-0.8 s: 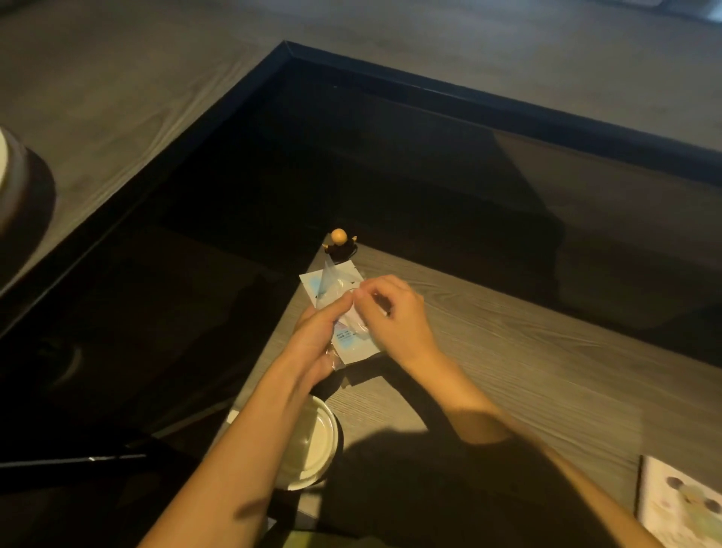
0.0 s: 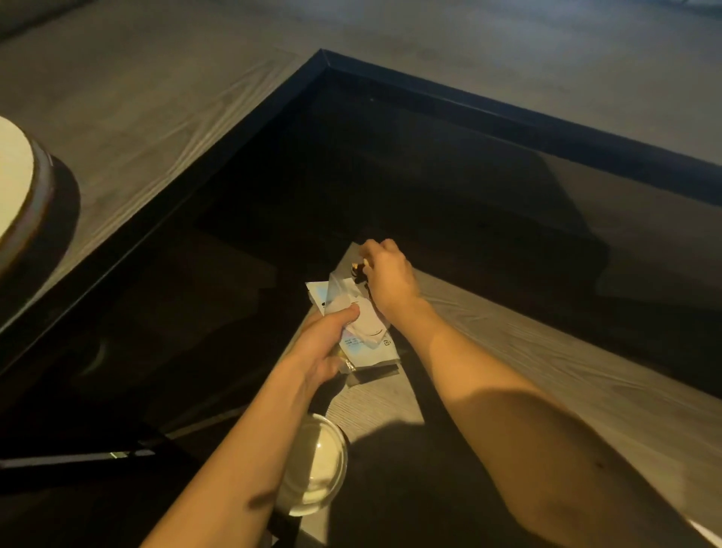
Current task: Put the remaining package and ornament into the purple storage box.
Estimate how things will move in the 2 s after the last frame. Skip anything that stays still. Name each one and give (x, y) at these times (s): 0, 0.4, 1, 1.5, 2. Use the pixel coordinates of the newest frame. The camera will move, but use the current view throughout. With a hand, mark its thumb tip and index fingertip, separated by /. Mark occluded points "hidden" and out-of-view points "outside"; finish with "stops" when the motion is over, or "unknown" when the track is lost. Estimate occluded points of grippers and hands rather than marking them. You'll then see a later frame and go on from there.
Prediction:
white and blue plastic packages: (354, 325) (389, 337) outside outside outside
small black figurine with orange head: (363, 269) (434, 321) outside outside hidden
left hand: (361, 313)/(360, 303) (401, 330)/(396, 312) outside outside outside
right hand: (370, 268)/(362, 248) (429, 312)/(432, 287) outside outside outside

